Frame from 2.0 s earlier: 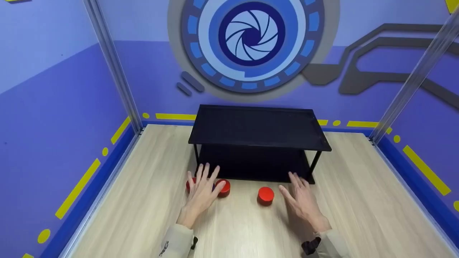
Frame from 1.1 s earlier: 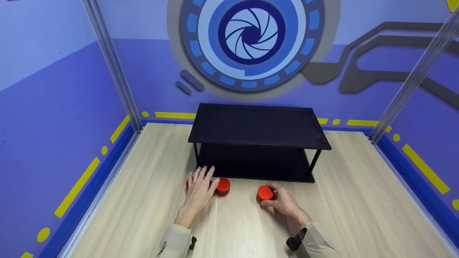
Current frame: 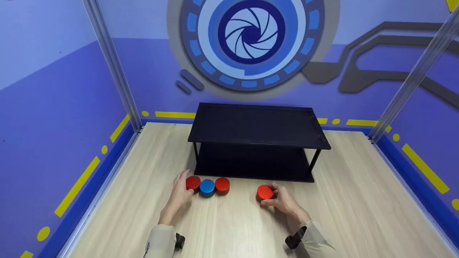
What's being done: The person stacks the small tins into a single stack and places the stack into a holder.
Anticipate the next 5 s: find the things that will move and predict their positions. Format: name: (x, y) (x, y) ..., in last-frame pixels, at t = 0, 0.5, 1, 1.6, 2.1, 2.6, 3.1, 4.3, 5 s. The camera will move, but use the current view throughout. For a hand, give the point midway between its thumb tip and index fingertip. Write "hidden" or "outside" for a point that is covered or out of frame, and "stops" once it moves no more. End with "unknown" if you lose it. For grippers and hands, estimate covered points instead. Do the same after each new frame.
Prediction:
small red round tin: (193, 184) (192, 184) (194, 184) (195, 183) (194, 183) (193, 183) (193, 180) (205, 173) (217, 172)
left hand: (193, 182) (194, 185) (195, 185) (196, 185) (196, 185) (195, 185) (195, 181) (207, 175) (219, 174)

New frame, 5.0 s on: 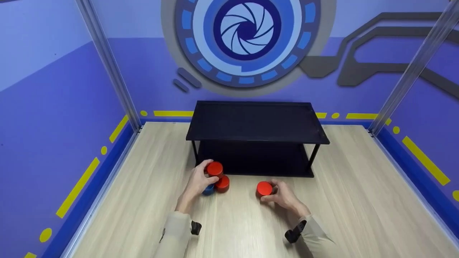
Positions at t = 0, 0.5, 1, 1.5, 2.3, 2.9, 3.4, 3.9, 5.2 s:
small red round tin: (214, 170) (224, 169) (232, 170) (242, 171) (253, 175) (259, 178) (264, 181) stops
left hand: (218, 172) (228, 171) (236, 172) (246, 173) (257, 176) (262, 180) (267, 183) stops

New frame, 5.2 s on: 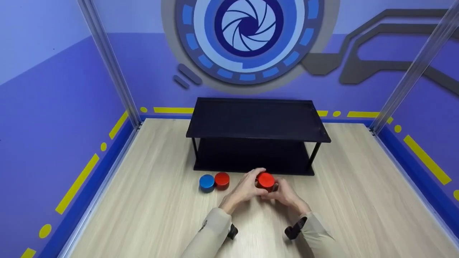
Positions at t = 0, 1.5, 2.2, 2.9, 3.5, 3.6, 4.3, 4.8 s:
small blue round tin: (207, 183) (207, 183) (206, 182) (206, 181) (206, 175) (207, 174) (217, 170) (226, 168)
left hand: (268, 182) (210, 175) (209, 185) (210, 183) (211, 177) (211, 176) (221, 172) (230, 169)

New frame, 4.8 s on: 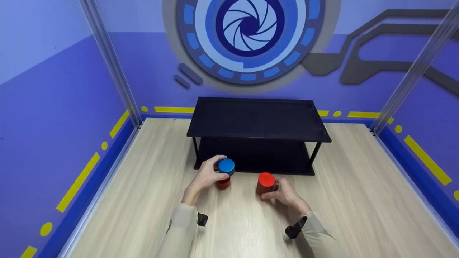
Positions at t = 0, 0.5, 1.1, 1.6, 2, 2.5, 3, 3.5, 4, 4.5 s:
small blue round tin: (227, 167) (238, 166) (250, 168) (260, 170) (264, 172) (268, 174) stops
left hand: (230, 169) (241, 168) (254, 170) (263, 172) (269, 173) (272, 176) (272, 177) (272, 177) (267, 174) (244, 172)

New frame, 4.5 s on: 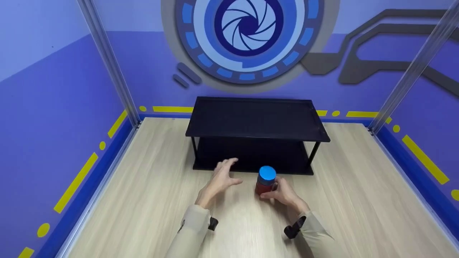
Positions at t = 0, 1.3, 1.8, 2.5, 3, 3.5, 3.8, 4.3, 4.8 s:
small red round tin: hidden (221, 179) (224, 178) (235, 171) (243, 167) (249, 162) (254, 162) (262, 164) (267, 167)
left hand: (243, 172) (225, 182) (229, 180) (240, 173) (248, 168) (253, 165) (259, 164) (266, 165) (272, 168)

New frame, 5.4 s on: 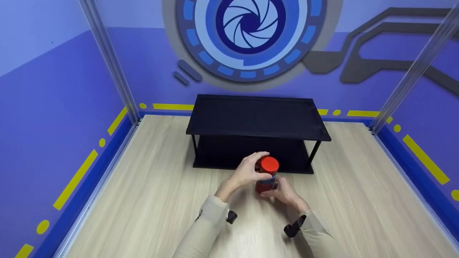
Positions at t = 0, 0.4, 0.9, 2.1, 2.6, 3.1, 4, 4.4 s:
small red round tin: (266, 185) (266, 185) (266, 184) (263, 178) (263, 168) (264, 158) (264, 145) (264, 139)
small blue round tin: (268, 179) (268, 179) (267, 179) (264, 172) (264, 161) (264, 150) (264, 137) (265, 130)
small red round tin: (270, 166) (269, 167) (269, 166) (267, 158) (267, 147) (268, 136) (269, 121) (269, 114)
small red round tin: (264, 190) (264, 190) (264, 190) (261, 183) (261, 174) (262, 164) (263, 153) (263, 146)
left hand: (273, 167) (263, 181) (265, 188) (263, 181) (262, 172) (263, 165) (264, 153) (264, 147)
right hand: (264, 189) (264, 189) (267, 190) (266, 184) (265, 176) (265, 167) (267, 155) (266, 149)

